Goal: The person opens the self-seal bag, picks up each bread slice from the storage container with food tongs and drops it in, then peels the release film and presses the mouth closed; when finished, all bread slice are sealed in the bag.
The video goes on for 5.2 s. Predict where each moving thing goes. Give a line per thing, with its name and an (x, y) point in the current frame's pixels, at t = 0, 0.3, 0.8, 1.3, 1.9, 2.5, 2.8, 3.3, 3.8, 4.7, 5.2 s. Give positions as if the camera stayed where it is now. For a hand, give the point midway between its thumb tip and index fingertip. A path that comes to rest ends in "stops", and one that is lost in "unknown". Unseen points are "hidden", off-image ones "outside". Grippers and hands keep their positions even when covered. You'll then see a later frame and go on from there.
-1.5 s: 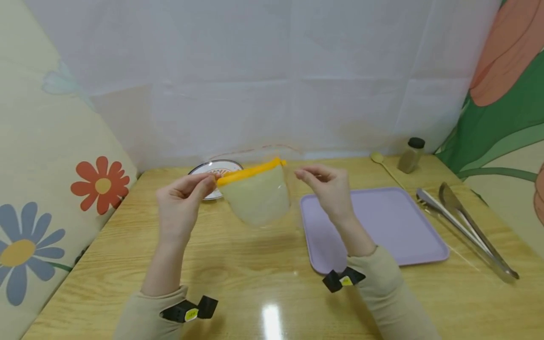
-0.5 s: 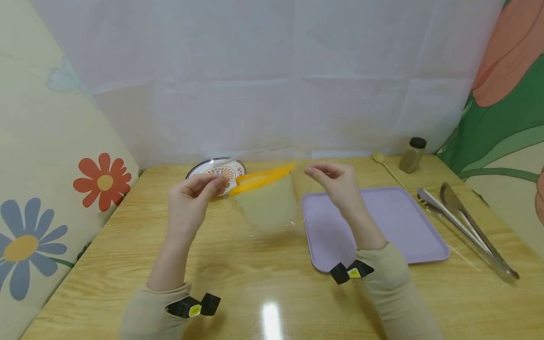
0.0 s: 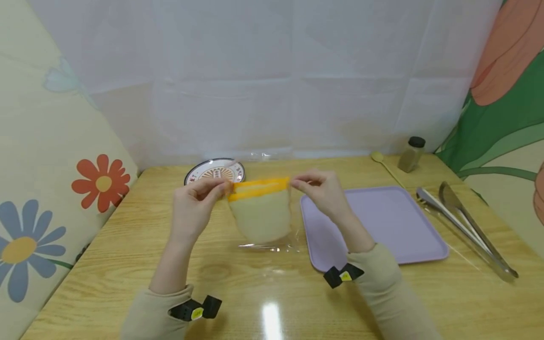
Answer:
clear self-seal bag with bread slices: (262, 209) (260, 220) (265, 206) (266, 215) (262, 211) (264, 214) (264, 212) (264, 211) (265, 213) (267, 216) (266, 217)
right hand: (276, 181) (281, 191) (283, 180) unknown

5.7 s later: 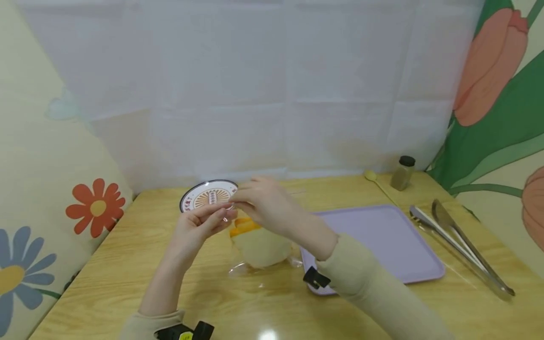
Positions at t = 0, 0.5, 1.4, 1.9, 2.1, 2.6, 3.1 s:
thin release film strip with red print: hidden hidden hidden hidden (270, 194) (279, 187) (314, 170)
right hand: (216, 203) (210, 210) (211, 212) (219, 204) (227, 187) (270, 163) (317, 150)

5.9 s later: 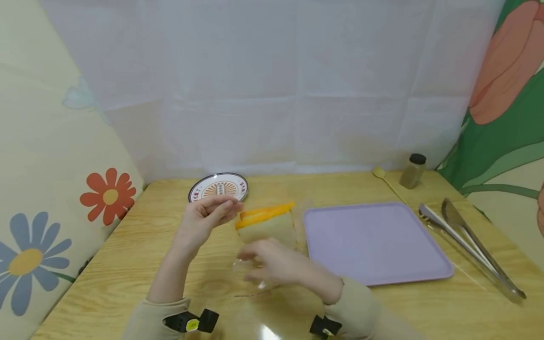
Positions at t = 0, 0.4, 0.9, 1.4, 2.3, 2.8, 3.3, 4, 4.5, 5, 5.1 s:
left hand: (219, 201) (219, 202) (219, 201) (221, 205) (215, 204) (215, 210) (215, 212) (215, 205) (218, 199) (223, 206) (223, 206)
right hand: (225, 263) (285, 187) (286, 193) (288, 195) (290, 197) (294, 198) (294, 204) stops

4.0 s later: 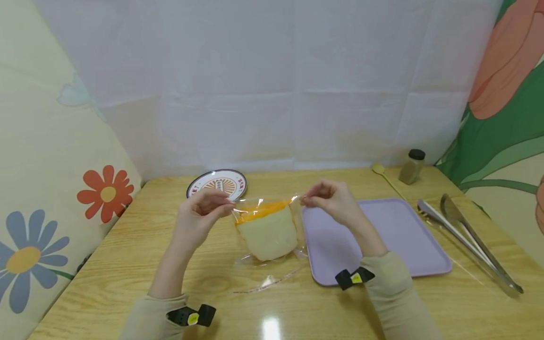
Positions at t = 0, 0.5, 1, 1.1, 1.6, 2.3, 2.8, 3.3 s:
right hand: (288, 198) (287, 197) (289, 198) (289, 199) (270, 196) (230, 207) (247, 208) (276, 206)

